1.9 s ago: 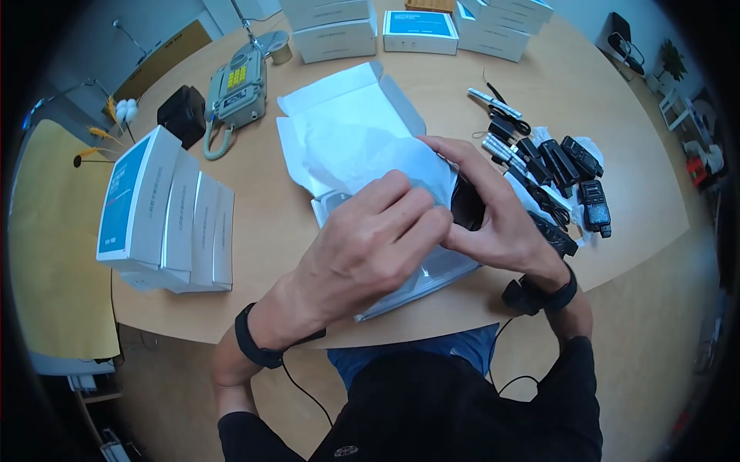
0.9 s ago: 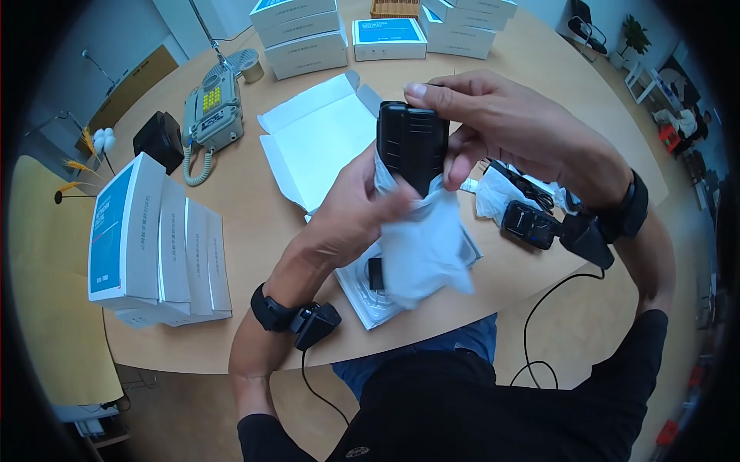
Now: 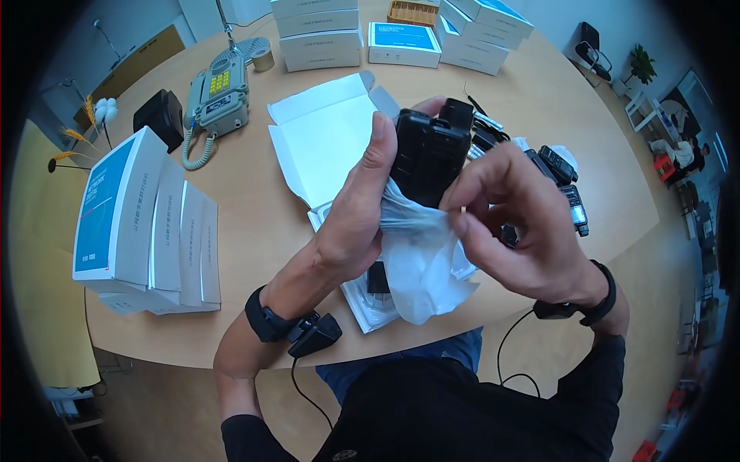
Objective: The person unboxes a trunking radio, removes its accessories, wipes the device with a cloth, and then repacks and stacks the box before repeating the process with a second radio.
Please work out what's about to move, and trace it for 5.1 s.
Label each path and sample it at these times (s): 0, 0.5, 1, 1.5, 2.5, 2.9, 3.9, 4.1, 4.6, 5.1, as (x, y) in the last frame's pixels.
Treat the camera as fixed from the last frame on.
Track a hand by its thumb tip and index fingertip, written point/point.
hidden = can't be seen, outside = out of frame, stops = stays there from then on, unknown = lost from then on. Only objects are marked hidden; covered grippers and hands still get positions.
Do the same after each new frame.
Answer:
black handheld radio: (427, 162) (432, 152) (422, 158) (431, 171) (422, 168) (421, 170) (437, 174) (430, 206) (418, 197) (414, 195)
translucent white plastic sleeve: (422, 254) (449, 245) (407, 266) (422, 263) (410, 245) (411, 237) (452, 232) (436, 252) (403, 220) (423, 177)
left hand: (372, 106)/(439, 110) (470, 238)/(438, 118) (414, 240)/(450, 143) (460, 244)/(451, 113) (464, 225)/(452, 161) (434, 212)/(457, 186) (482, 246)/(450, 148) (482, 227)/(452, 164) (424, 220)/(440, 211) (439, 233)/(458, 170)
right hand: (452, 226)/(462, 203) (465, 178)/(463, 173) (452, 212)/(461, 176) (505, 183)/(526, 164) (485, 148)/(505, 130) (445, 233)/(461, 182) (476, 178)/(475, 166) (455, 173)/(451, 155) (441, 150)/(427, 135) (420, 75)/(428, 66)

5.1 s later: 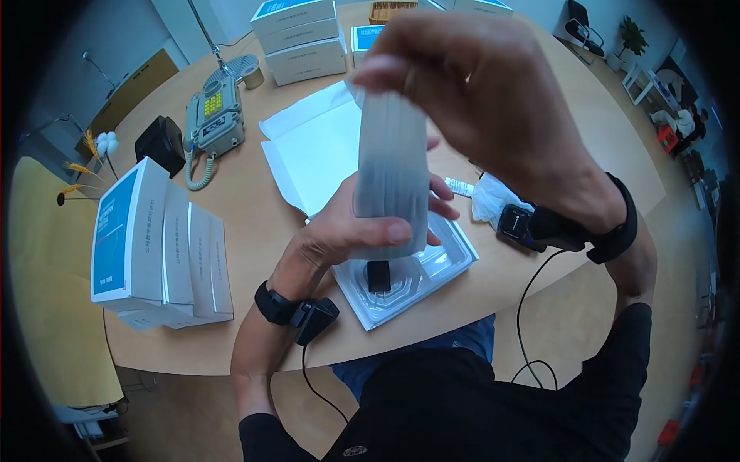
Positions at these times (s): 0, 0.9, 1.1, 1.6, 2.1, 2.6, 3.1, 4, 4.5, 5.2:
black handheld radio: (391, 196) (413, 208) (405, 200) (415, 207) (417, 246) (422, 253) stops
translucent white plastic sleeve: (391, 179) (413, 197) (404, 191) (415, 202) (417, 244) (422, 253) stops
left hand: (411, 230)/(437, 166) (442, 224)/(401, 111) (423, 195)/(419, 122) (380, 188)/(381, 137) (391, 311)/(383, 287) (426, 296)/(415, 233) (425, 295)/(417, 227) (289, 158)/(281, 168) (311, 221)/(309, 201) (317, 240)/(313, 229)
right hand: (363, 89)/(377, 75) (418, 131)/(409, 148) (425, 133)/(405, 137) (423, 198)/(404, 148) (417, 227)/(417, 208) (425, 232)/(419, 216) (433, 217)/(427, 209) (406, 120)/(407, 125) (435, 169)/(437, 156) (459, 196)/(447, 189)

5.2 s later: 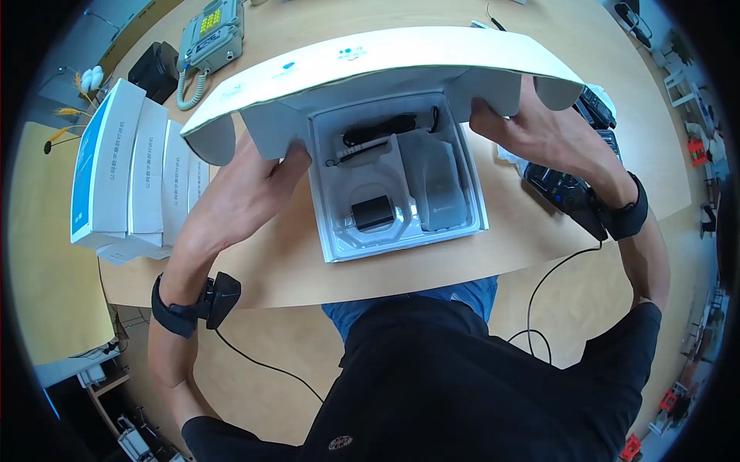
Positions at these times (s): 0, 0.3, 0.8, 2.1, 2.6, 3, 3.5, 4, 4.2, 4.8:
blue and white radio box: (395, 173) (400, 169) (396, 196) (374, 139) (382, 167) (379, 169) (402, 242) (356, 81) (352, 14) (353, 4)
left hand: (302, 156)/(299, 144) (318, 193)/(315, 130) (377, 266)/(361, 176) (266, 130)/(261, 78) (214, 147)/(240, 137) (238, 159)/(263, 142) (332, 313)/(335, 227) (355, 149)/(372, 80) (363, 61)/(366, 12) (363, 43)/(364, 0)
right hand: (487, 123)/(473, 109) (474, 153)/(455, 110) (462, 249)/(455, 187) (469, 99)/(457, 50) (545, 124)/(514, 113) (543, 101)/(508, 102) (496, 263)/(485, 216) (437, 252)/(441, 211) (435, 248)/(440, 217) (436, 245)/(440, 215)

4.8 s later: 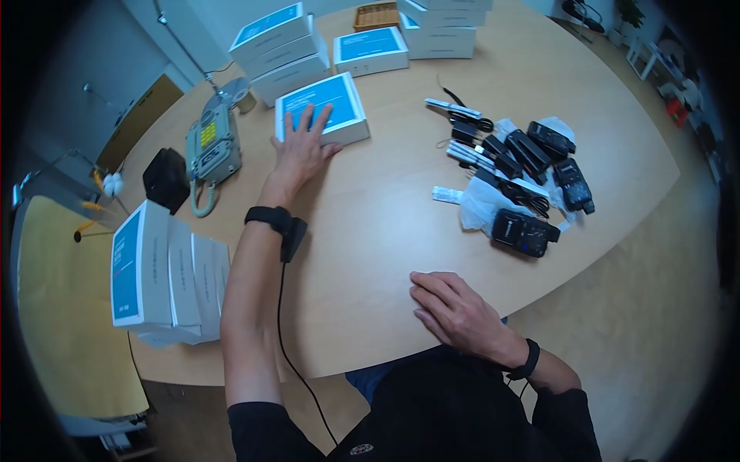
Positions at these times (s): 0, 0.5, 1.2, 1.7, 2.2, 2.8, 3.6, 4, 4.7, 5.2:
blue and white radio box: (141, 266) (141, 266) (141, 266) (141, 266) (153, 260) (325, 264) (382, 293) (380, 267) (381, 272) (375, 277)
white molded plastic tray: hidden hidden hidden hidden hidden hidden (366, 257) (408, 295) (380, 274) (374, 276)
blue and white radio box: (179, 277) (179, 277) (179, 277) (179, 277) (188, 314) (171, 293) stops
left hand: (337, 148)/(330, 107) (336, 148)/(328, 107) (350, 260)/(346, 180) (121, 298)/(98, 266) (182, 322)/(139, 280) (317, 355)/(330, 356) (294, 128)/(292, 84) (403, 359)/(393, 278) (403, 333)/(410, 299) (374, 310)/(364, 262)
right hand: (421, 314)/(418, 291) (421, 314)/(420, 291) (419, 314)/(413, 294) (420, 314)/(412, 293) (422, 310)/(414, 290) (447, 310)/(439, 259) (439, 313)/(424, 293) (438, 315)/(442, 286) (455, 295)/(444, 275) (446, 302)/(430, 285)

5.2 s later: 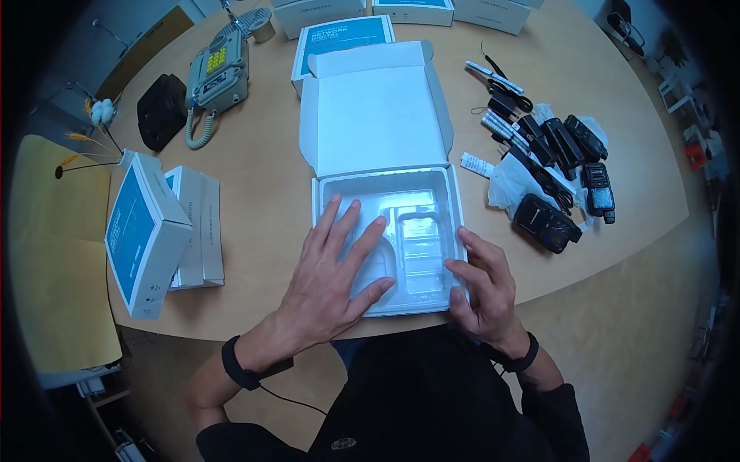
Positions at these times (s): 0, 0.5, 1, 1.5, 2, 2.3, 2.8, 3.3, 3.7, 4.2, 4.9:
blue and white radio box: (388, 240) (403, 240) (402, 240) (402, 241) (403, 241) (404, 242) (404, 242) (401, 245) (391, 248) (393, 257) (391, 244)
white molded plastic tray: (388, 240) (403, 240) (402, 240) (402, 242) (403, 241) (404, 242) (404, 242) (401, 246) (391, 249) (393, 258) (391, 245)
left hand: (382, 278)/(380, 222) (389, 280)/(391, 217) (387, 274)/(393, 216) (354, 251)/(326, 189) (350, 252)/(348, 207) (386, 272)/(397, 211) (390, 264)/(405, 213) (332, 255)/(296, 210) (337, 264)/(319, 220) (338, 276)/(317, 218) (340, 233)/(319, 198)
right hand: (463, 283)/(450, 260) (471, 271)/(458, 248) (466, 274)/(455, 243) (469, 274)/(455, 243) (469, 275)/(455, 244) (469, 274)/(455, 244) (468, 275)/(454, 244) (467, 261)/(473, 212) (453, 258)/(459, 199) (453, 264)/(456, 200) (450, 238)/(451, 187)

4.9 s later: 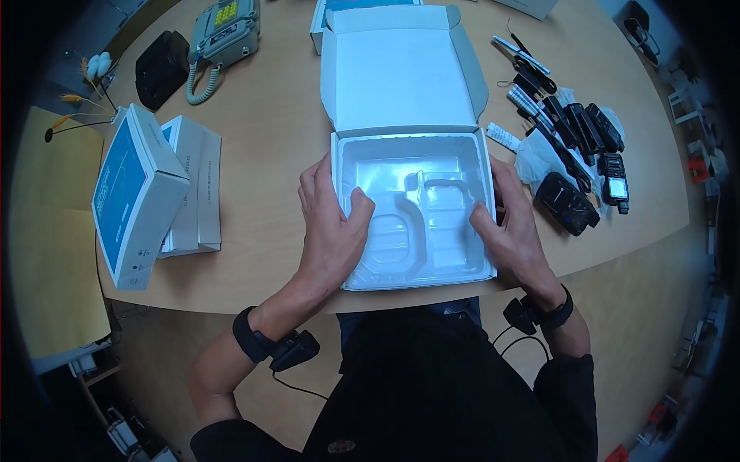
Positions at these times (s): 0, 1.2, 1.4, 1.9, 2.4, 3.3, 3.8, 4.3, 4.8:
blue and white radio box: (414, 209) (418, 190) stops
white molded plastic tray: (414, 210) (419, 193) stops
coiled black cable with strap: (575, 165) (575, 165) (574, 167) (571, 170) (612, 166) (629, 189) (622, 199) (629, 219) (431, 139)
antenna in printed wrapper: (533, 113) (533, 113) (533, 113) (533, 113) (533, 113) (533, 113) (532, 119) (500, 90) (338, 96)
left hand: (359, 194)/(336, 155) (444, 242)/(473, 179) (515, 209)/(544, 160) (552, 173)/(558, 156) (577, 151)/(579, 143) (588, 142)/(589, 139) (512, 123)/(514, 115) (491, 82)/(483, 69) (303, 129)/(306, 126)
right hand: (478, 208)/(481, 154) (582, 161)/(582, 146) (560, 153)/(562, 140) (583, 186)/(588, 168) (620, 167)/(609, 152) (630, 179)/(616, 179) (622, 184)/(607, 178) (647, 205)/(609, 195) (432, 154)/(435, 132)

